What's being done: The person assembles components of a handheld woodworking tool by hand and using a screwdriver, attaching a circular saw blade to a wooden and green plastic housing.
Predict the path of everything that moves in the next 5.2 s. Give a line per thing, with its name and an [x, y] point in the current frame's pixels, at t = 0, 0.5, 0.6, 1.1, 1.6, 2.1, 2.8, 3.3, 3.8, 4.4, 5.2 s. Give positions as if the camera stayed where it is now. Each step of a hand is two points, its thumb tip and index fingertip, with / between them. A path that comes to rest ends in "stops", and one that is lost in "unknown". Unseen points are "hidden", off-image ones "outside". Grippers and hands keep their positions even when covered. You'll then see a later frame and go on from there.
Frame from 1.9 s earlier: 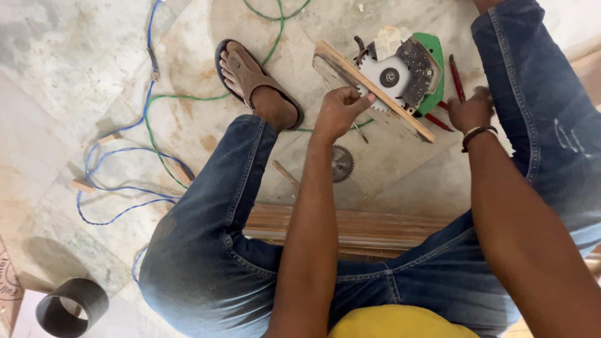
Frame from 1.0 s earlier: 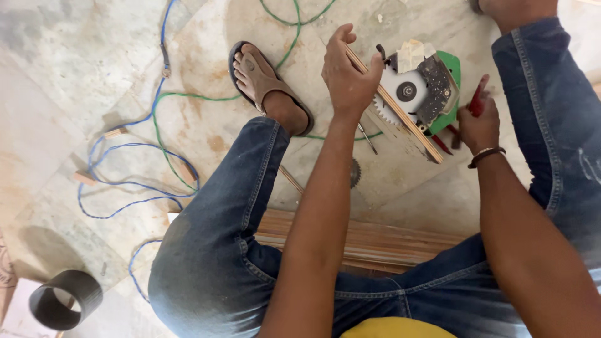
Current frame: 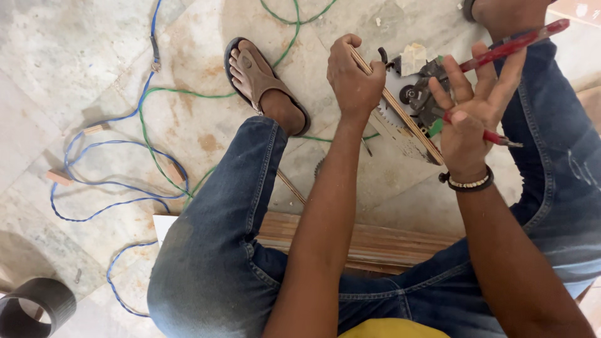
green circular saw with wooden base plate: [409, 96] [407, 93] [406, 91] [407, 92] [406, 91] [413, 87] [413, 95] [410, 99] [405, 93] [406, 86] [394, 118]
red-handled pincers: [467, 89] [450, 89] [447, 86] [446, 85] [448, 87] [460, 78] [470, 76] [467, 94] [447, 89] [459, 68] [465, 181]
left hand: [373, 61]/[356, 42] [380, 49]/[345, 32] [377, 46]/[343, 32] [371, 48]/[343, 33] [367, 52]/[344, 32] [366, 66]/[354, 78] [379, 96]/[386, 110] [376, 97]/[384, 104] [373, 94]/[384, 106] [370, 93]/[382, 106] [361, 112]/[369, 113]
right hand: [457, 112]/[519, 56] [452, 114]/[510, 58] [452, 120]/[515, 58] [474, 117]/[537, 57] [463, 104]/[507, 45] [473, 100]/[509, 32] [487, 100]/[492, 32] [478, 112]/[543, 53] [453, 109]/[533, 45] [472, 110]/[524, 33] [532, 168]/[497, 159]

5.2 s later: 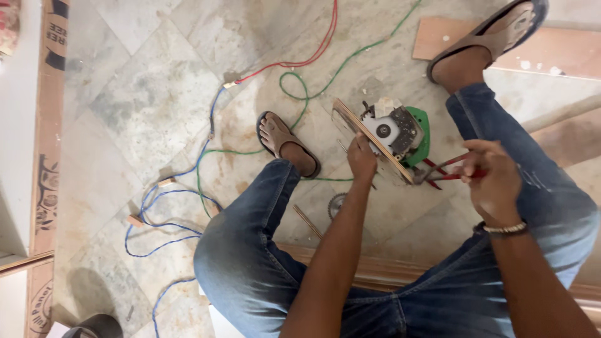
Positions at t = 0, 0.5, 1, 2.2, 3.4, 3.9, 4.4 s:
green circular saw with wooden base plate: [387, 134] [383, 120] [386, 123] [397, 125] [396, 118] [396, 117] [389, 115]
red-handled pincers: [449, 170] [462, 129] [495, 142] [464, 155] [422, 105] [420, 106] [417, 113]
left hand: [360, 134]/[369, 136] [359, 120]/[356, 128] [372, 121]/[343, 121] [450, 159]/[423, 123] [353, 80]/[359, 92] [358, 80]/[362, 93] [353, 102]/[345, 108]
right hand: [498, 147]/[470, 147] [477, 122]/[455, 129] [515, 130]/[490, 136] [504, 127]/[490, 123] [433, 118]/[489, 71] [442, 114]/[483, 67] [438, 124]/[457, 74]

